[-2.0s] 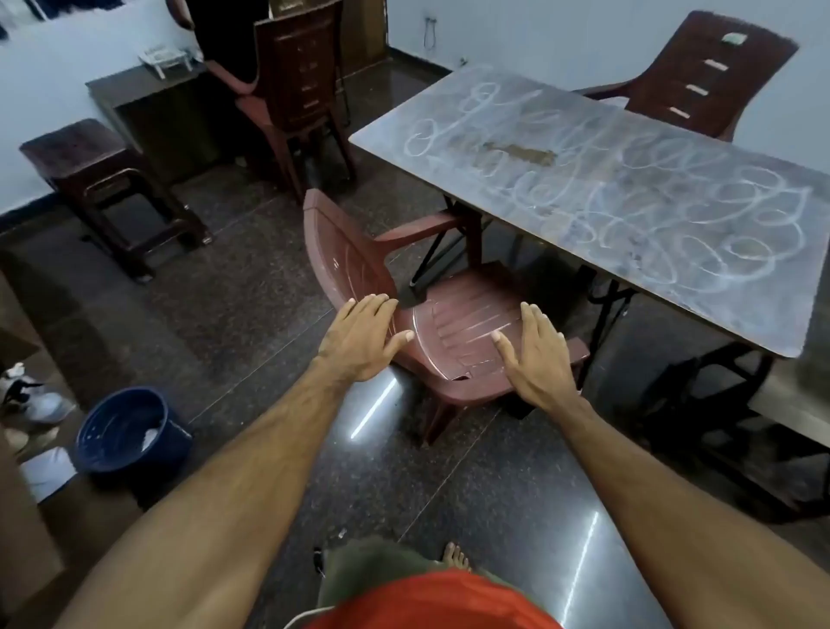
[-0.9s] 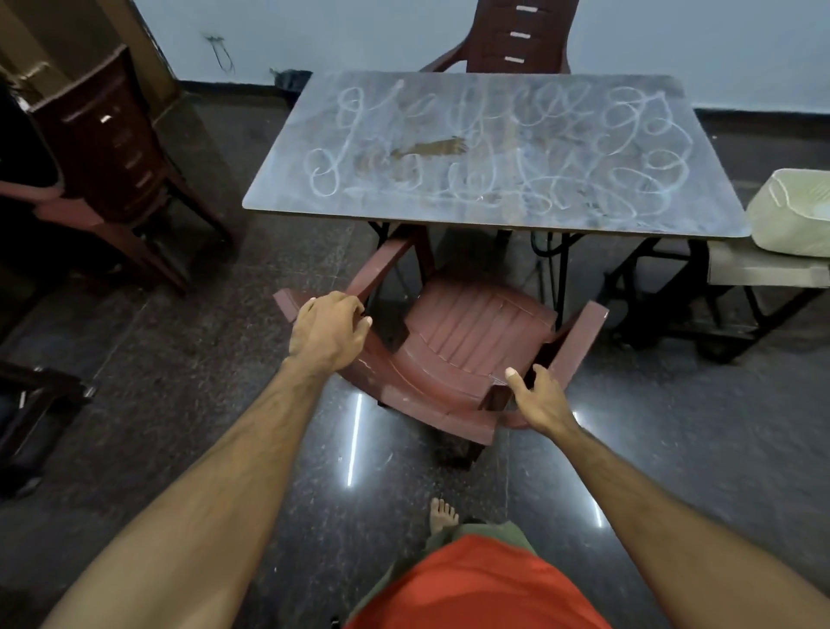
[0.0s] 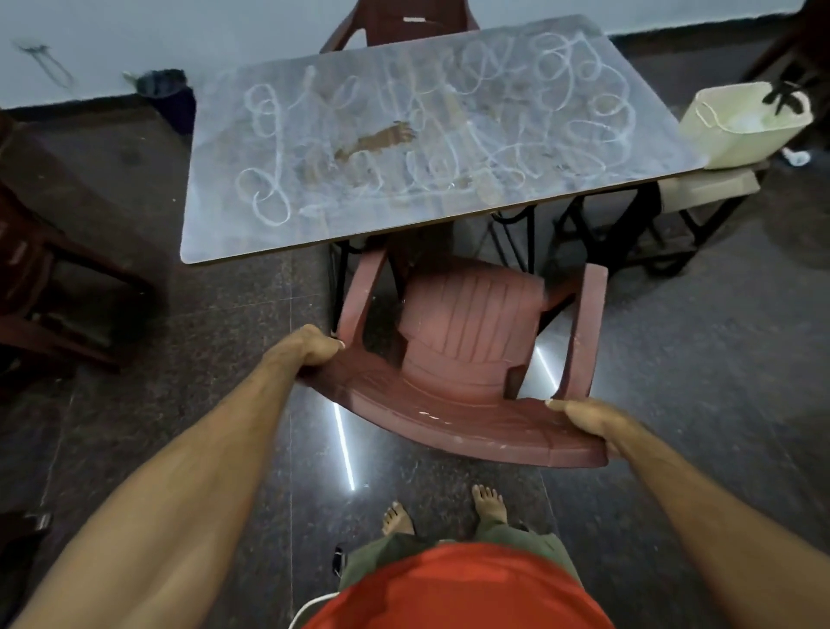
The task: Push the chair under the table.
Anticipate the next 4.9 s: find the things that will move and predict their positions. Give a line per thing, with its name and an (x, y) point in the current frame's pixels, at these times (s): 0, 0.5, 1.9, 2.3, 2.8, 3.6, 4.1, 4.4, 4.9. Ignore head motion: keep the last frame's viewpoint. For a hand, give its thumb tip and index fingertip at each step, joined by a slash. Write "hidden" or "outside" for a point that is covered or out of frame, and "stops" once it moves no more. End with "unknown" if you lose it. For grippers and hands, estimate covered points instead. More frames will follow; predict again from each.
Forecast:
maroon plastic armchair: (460, 361) (459, 357) (474, 329) (471, 317) (476, 314) (481, 314) stops
left hand: (342, 348)/(321, 358) (356, 363)/(337, 372) (408, 365)/(399, 381) (412, 353)/(404, 366) (423, 337)/(419, 351) (450, 358)/(470, 340) (455, 372)/(475, 354) stops
right hand: (545, 403)/(555, 414) (545, 414)/(553, 427) (600, 341)/(609, 346) (594, 316)/(605, 320) (607, 303)/(618, 314) (637, 326)/(598, 314) (652, 317)/(614, 312) stops

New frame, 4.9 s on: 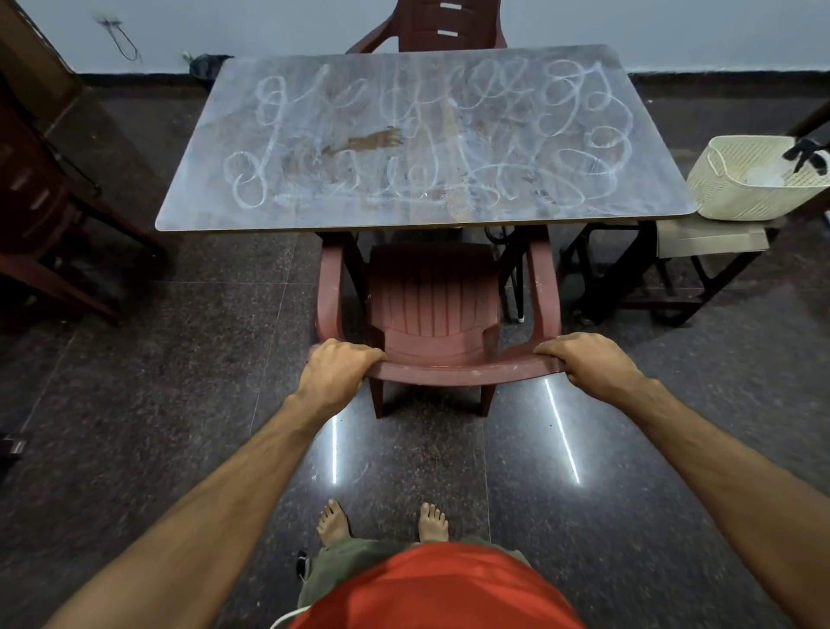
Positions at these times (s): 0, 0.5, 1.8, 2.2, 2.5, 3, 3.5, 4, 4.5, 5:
left hand: (356, 370)/(381, 360) (359, 377)/(389, 361) (356, 376)/(381, 362) (369, 384)/(389, 353) (342, 325)/(339, 342) (341, 358)/(342, 350) (339, 355)/(337, 345) (340, 350)/(335, 349) (302, 328)/(267, 307) (137, 297)/(83, 255)
right hand: (565, 359)/(535, 345) (572, 365)/(541, 354) (566, 359)/(537, 351) (556, 378)/(535, 353) (557, 317)/(555, 341) (550, 351)/(544, 346) (551, 350)/(547, 345) (556, 344)/(554, 348) (440, 302)/(465, 290) (199, 265)/(242, 225)

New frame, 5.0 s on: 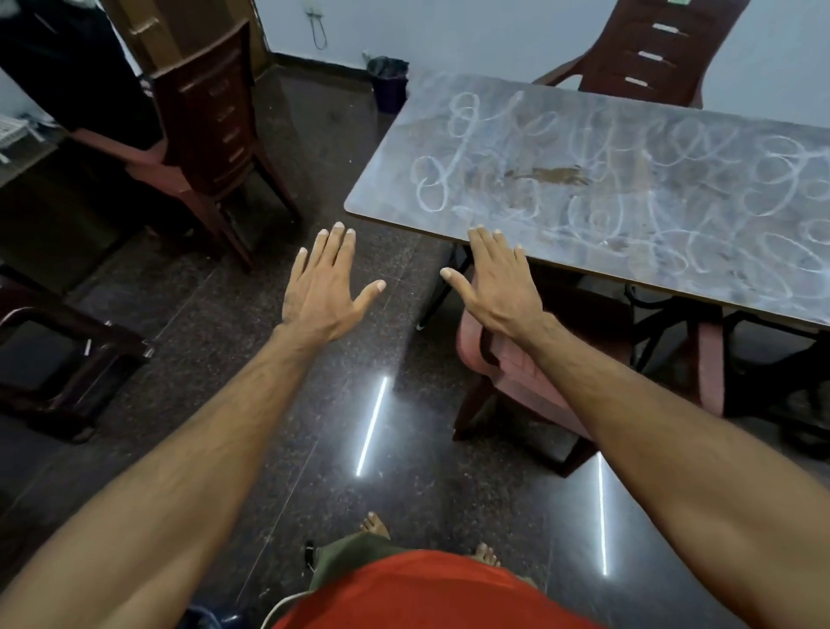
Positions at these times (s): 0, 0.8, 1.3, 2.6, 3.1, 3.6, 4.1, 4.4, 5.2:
left hand: (378, 278)/(344, 228) (281, 177)/(255, 134) (285, 104)/(269, 71) outside outside outside outside outside outside
right hand: (445, 267)/(474, 236) (330, 167)/(356, 140) (320, 96)/(346, 76) (380, 8)/(408, 5) outside outside outside outside outside

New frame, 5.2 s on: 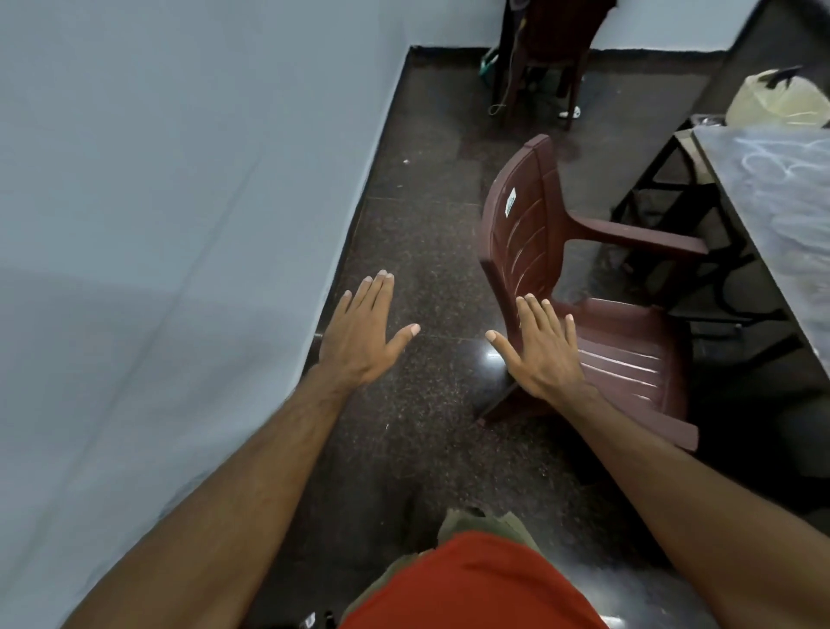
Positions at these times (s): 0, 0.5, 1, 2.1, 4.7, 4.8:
maroon plastic armchair with sticker: (577, 318) (577, 318) (577, 318) (560, 312) (611, 343) (611, 347)
left hand: (413, 322)/(386, 273) (440, 234)/(433, 220) (510, 167)/(501, 159) (544, 140)/(543, 139) (581, 232)/(570, 233) (587, 232)/(572, 234)
right hand: (494, 330)/(524, 296) (512, 272)/(542, 268) (536, 283)/(556, 305) (528, 298)/(510, 306) (604, 343)/(599, 359) (607, 348)/(597, 374)

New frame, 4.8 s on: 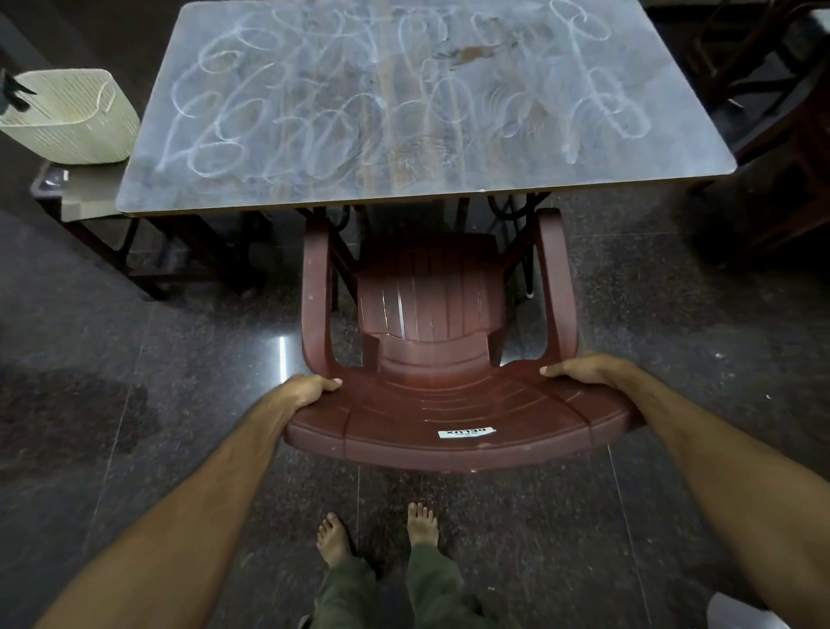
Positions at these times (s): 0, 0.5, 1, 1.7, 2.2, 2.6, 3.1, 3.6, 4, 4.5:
maroon plastic armchair with sticker: (434, 345) (435, 351) (431, 355) (434, 347) (431, 346) (434, 347) (432, 351) (433, 350) (437, 356) (439, 366)
left hand: (342, 384)/(331, 400) (350, 471)/(358, 403) (329, 418)/(345, 412) (343, 407)/(353, 402) (343, 411)/(356, 403) (344, 418)/(360, 409) (344, 422)/(359, 413) (339, 421)/(360, 409) (365, 413)/(388, 397) (365, 427)/(390, 413)
right hand: (546, 379)/(562, 388) (574, 475)/(552, 402) (612, 415)/(570, 391) (609, 394)/(573, 380) (606, 390)/(570, 378) (619, 399)/(579, 382) (620, 408)/(583, 387) (613, 410)/(584, 393) (566, 403)/(534, 384) (579, 412)/(553, 396)

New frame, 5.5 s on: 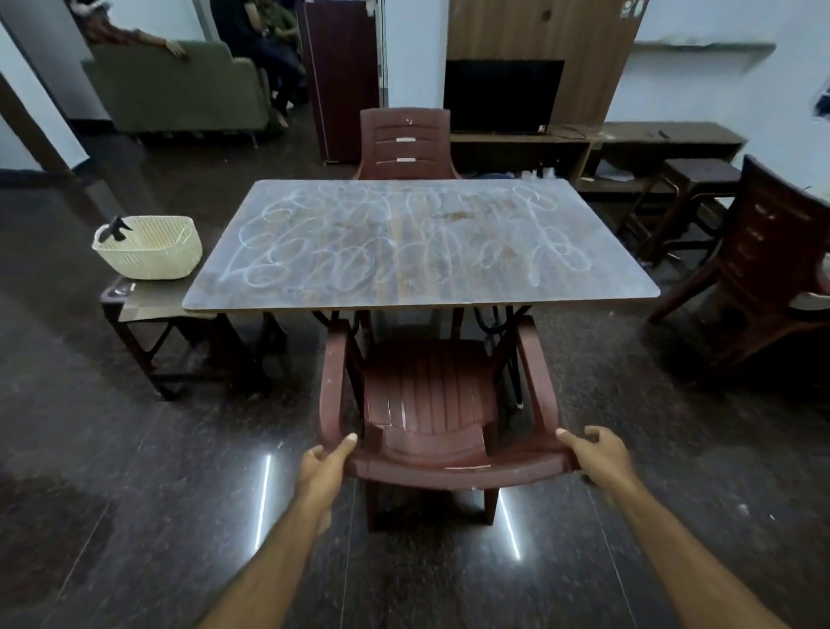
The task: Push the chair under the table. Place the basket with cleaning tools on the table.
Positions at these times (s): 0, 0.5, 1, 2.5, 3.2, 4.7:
maroon plastic armchair with sticker: (431, 425) (431, 433) (429, 432) (413, 420) (413, 420) hidden
left hand: (361, 436)/(345, 449) (359, 455)/(348, 455) (347, 451)/(336, 447) (304, 422)/(285, 394) (178, 417)/(148, 389) (36, 266)/(20, 251)
right hand: (553, 431)/(579, 430) (559, 441)/(572, 434) (551, 440)/(562, 432) (430, 376)/(452, 354) (253, 374)/(275, 349) (93, 244)/(120, 239)

